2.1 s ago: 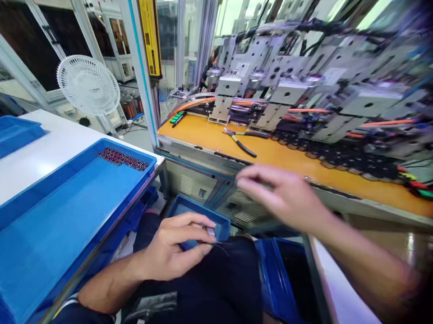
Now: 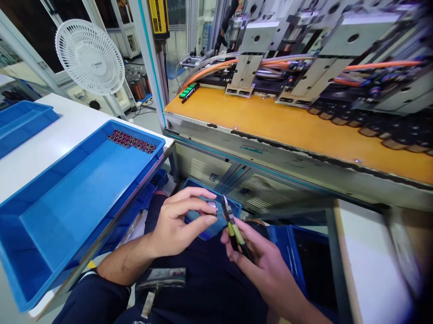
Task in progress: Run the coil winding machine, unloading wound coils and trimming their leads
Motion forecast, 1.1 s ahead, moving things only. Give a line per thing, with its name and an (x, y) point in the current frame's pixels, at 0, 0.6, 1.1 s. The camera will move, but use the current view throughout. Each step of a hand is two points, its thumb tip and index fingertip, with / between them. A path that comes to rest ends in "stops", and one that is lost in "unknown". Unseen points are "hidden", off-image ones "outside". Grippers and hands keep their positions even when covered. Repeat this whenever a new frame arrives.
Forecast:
green-handled cutting pliers: (233, 231) (243, 255) hidden
wound coil with wire leads: (212, 208) (209, 217) (204, 216)
left hand: (213, 219)/(217, 213) (205, 224)/(215, 212) (202, 224)/(208, 211)
right hand: (230, 245)/(219, 227) (255, 290)/(236, 245) unknown

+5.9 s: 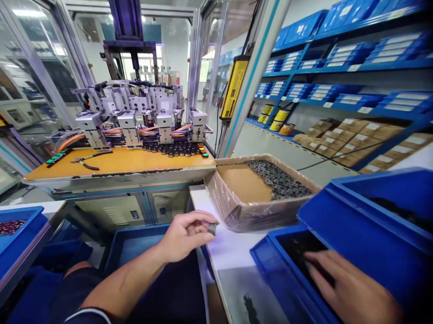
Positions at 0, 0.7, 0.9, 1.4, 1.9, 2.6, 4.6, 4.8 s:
grey metal stator core: (212, 229) (228, 278) (230, 278) (225, 280) (225, 281) (229, 278) (204, 259) (218, 278)
black plastic end cap: hidden (236, 285) (237, 285) (231, 284) (231, 286) hidden (199, 256) (213, 275)
black plastic end cap: hidden hidden hidden hidden hidden hidden (266, 258) (231, 283)
left hand: (216, 241)/(218, 225) (236, 311)/(236, 272) (239, 314)/(237, 267) (235, 318)/(231, 270) (233, 319)/(230, 272) (236, 297)/(229, 267) (212, 284)/(212, 250) (228, 317)/(226, 273)
right hand: (302, 258)/(296, 254) (245, 284)/(238, 280) (246, 286)/(238, 278) (239, 295)/(232, 284) (236, 294)/(229, 283) (242, 308)/(233, 277) (269, 265)/(260, 255) (237, 285)/(227, 278)

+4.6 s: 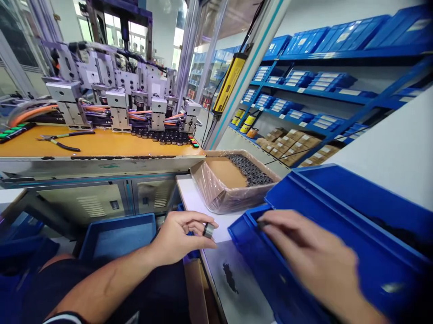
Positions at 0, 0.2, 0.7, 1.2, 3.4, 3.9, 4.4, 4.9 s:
grey metal stator core: (209, 231) (222, 245) (227, 247) (224, 251) hidden hidden hidden hidden
black plastic end cap: (205, 229) (217, 243) (222, 245) (219, 250) hidden hidden hidden hidden
black plastic end cap: (260, 224) (233, 247) (233, 249) (229, 254) hidden hidden hidden hidden
left hand: (219, 249)/(215, 223) (232, 272)/(227, 241) (234, 274)/(231, 238) (232, 277)/(228, 243) (152, 136)/(148, 134) (239, 176)/(240, 170) (256, 184)/(254, 180) (216, 204)/(216, 193)
right hand: (262, 229)/(256, 222) (238, 248)/(231, 243) (239, 257)/(235, 246) (233, 261)/(230, 250) unknown

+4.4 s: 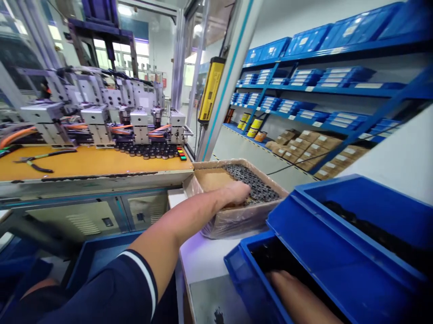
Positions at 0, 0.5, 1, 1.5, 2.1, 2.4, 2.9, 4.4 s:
grey metal stator core: hidden (176, 226) (178, 313) (179, 312) (179, 315) (179, 316) (179, 320) outside
black plastic end cap: hidden hidden outside (186, 318) outside outside outside outside
left hand: (251, 202)/(249, 196) (180, 239)/(188, 221) outside/(189, 298) outside/(190, 297) outside/(191, 301) outside/(190, 303) outside/(192, 305) outside/(186, 311)
right hand: (273, 287)/(261, 289) (262, 258)/(258, 252) (195, 322)/(179, 318) outside/(185, 311) outside/(182, 322) outside/(184, 322) outside/(182, 323) outside

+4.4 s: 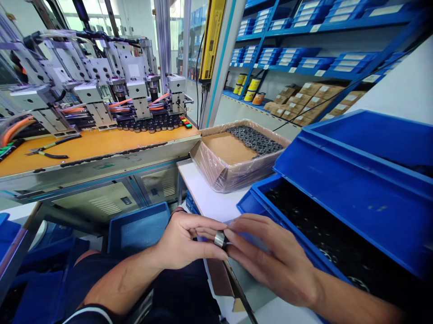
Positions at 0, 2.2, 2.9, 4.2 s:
grey metal stator core: (220, 239) (210, 222) (222, 229) (234, 238)
black plastic end cap: (225, 243) (205, 221) (217, 228) hidden
black plastic end cap: hidden (252, 215) (229, 231) (234, 231)
left hand: (227, 265)/(227, 228) (221, 243)/(217, 213) (232, 254)/(228, 219) (232, 246)/(235, 218)
right hand: (232, 244)/(226, 236) (253, 225)/(242, 220) (240, 238)/(231, 226) (240, 237)/(233, 227)

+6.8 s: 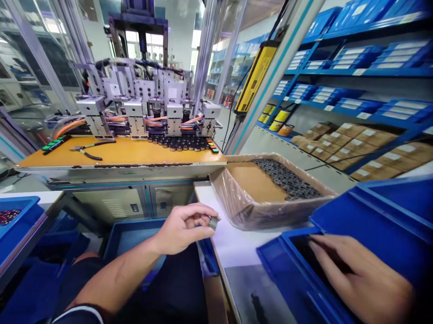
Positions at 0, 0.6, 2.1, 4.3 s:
grey metal stator core: (213, 223) (240, 288) (240, 287) (213, 261)
black plastic end cap: hidden (249, 296) (247, 293) (208, 258)
left hand: (215, 234)/(218, 217) (245, 316)/(247, 278) outside/(245, 275) (223, 298)/(224, 255)
right hand: (311, 245)/(306, 241) (263, 299)/(252, 290) (255, 302)/(248, 289) unknown

